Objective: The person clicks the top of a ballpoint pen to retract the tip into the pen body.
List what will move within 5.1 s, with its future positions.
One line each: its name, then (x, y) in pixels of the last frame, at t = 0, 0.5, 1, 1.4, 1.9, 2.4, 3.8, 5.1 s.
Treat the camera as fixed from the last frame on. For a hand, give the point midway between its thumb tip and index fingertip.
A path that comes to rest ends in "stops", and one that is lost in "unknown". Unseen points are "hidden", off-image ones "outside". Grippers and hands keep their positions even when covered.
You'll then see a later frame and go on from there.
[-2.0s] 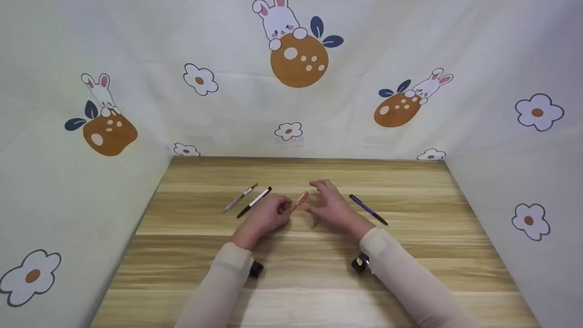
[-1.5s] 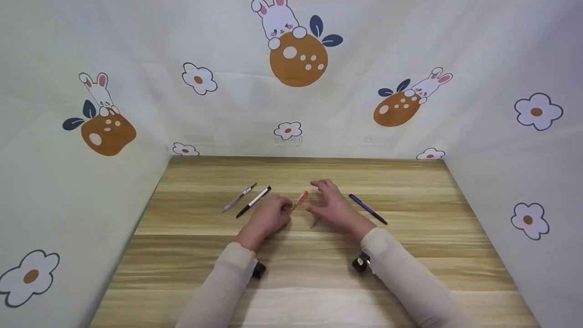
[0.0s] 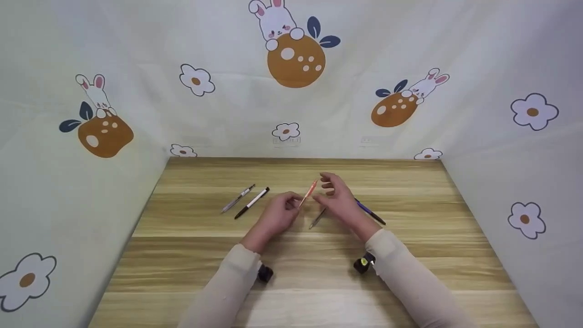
orange pen: (304, 200) (313, 196) (316, 195) (316, 195) (317, 194) (318, 193) (316, 193) (294, 199)
left hand: (297, 209) (307, 207) (309, 208) (312, 207) (314, 208) (315, 208) (312, 209) (287, 209)

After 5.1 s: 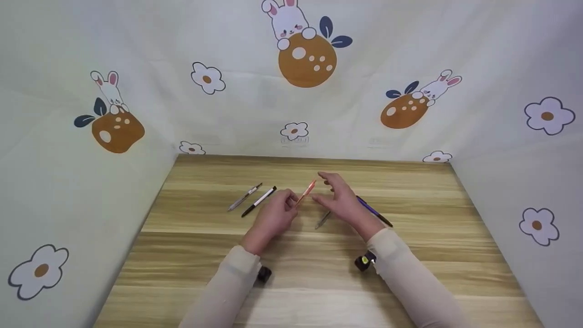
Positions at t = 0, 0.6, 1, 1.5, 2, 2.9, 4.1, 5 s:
orange pen: (301, 199) (295, 199) (289, 199) (283, 200) stops
left hand: (294, 208) (286, 207) (281, 207) (274, 209) (270, 207) (272, 208) (275, 204) (302, 210)
right hand: (312, 187) (308, 189) (303, 189) (296, 190) (294, 191) (294, 192) (303, 194) (327, 196)

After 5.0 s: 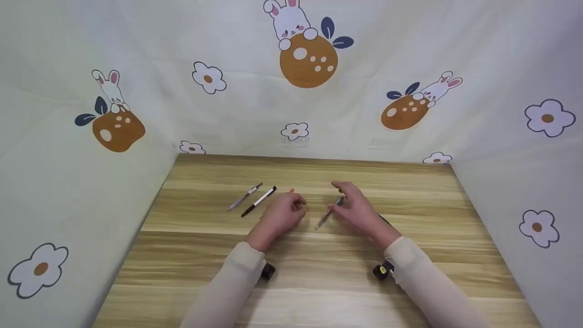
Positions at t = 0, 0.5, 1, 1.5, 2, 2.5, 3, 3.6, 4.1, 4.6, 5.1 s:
clear pen with light blue top: (330, 212) (330, 212) (330, 212) (334, 211) (335, 210) (338, 211) (340, 208) (342, 198) (341, 195) (331, 192) (325, 189)
left hand: (302, 210) (311, 213) (320, 216) (323, 219) (325, 219) (324, 219) (328, 216) (333, 209) (333, 208) (330, 205) (326, 203)
right hand: (327, 197) (335, 201) (340, 202) (342, 202) (344, 203) (345, 204) (347, 199) (348, 184) (338, 182) (330, 178) (324, 175)

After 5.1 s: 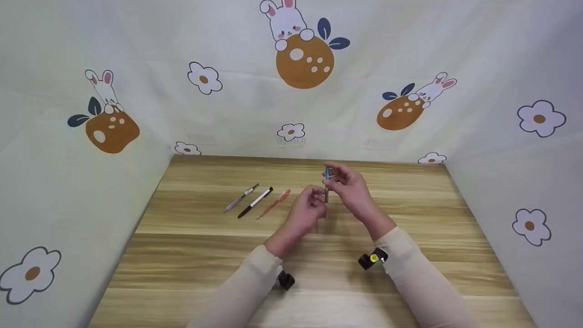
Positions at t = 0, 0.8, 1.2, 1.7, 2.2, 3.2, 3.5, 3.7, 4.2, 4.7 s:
clear pen with light blue top: (327, 190) (327, 190) (327, 190) (327, 190) (326, 189) (320, 195) (317, 196) (315, 199) (310, 201) (303, 201)
left hand: (323, 203) (323, 202) (323, 201) (322, 201) (321, 202) (312, 206) (309, 207) (307, 208) (303, 208) (294, 208)
right hand: (321, 176) (320, 174) (320, 175) (322, 173) (322, 174) (330, 181) (331, 184) (331, 185) (332, 189) (335, 190)

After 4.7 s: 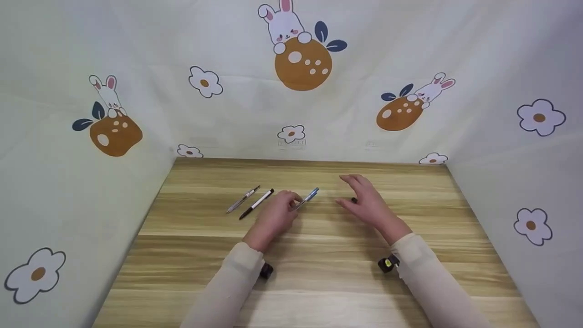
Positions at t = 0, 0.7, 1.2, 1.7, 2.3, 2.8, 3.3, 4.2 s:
left hand: (294, 210) (289, 210) (289, 211) (289, 211) (290, 206) (297, 200) (305, 203) (309, 207)
right hand: (335, 191) (336, 192) (337, 193) (337, 193) (339, 194) (345, 196) (356, 200) (369, 212)

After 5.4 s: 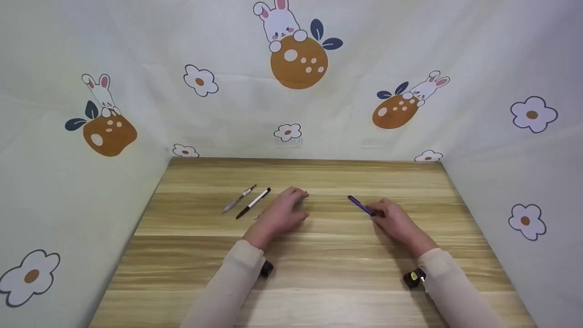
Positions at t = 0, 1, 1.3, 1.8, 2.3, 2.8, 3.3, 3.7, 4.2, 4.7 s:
purple pen: (367, 210) (363, 208) (359, 203) (352, 200) (335, 203) (321, 209) stops
left hand: (305, 207) (305, 206) (308, 205) (311, 200) (316, 193) (320, 188) stops
right hand: (365, 216) (360, 213) (357, 210) (350, 209) (335, 213) (323, 219) stops

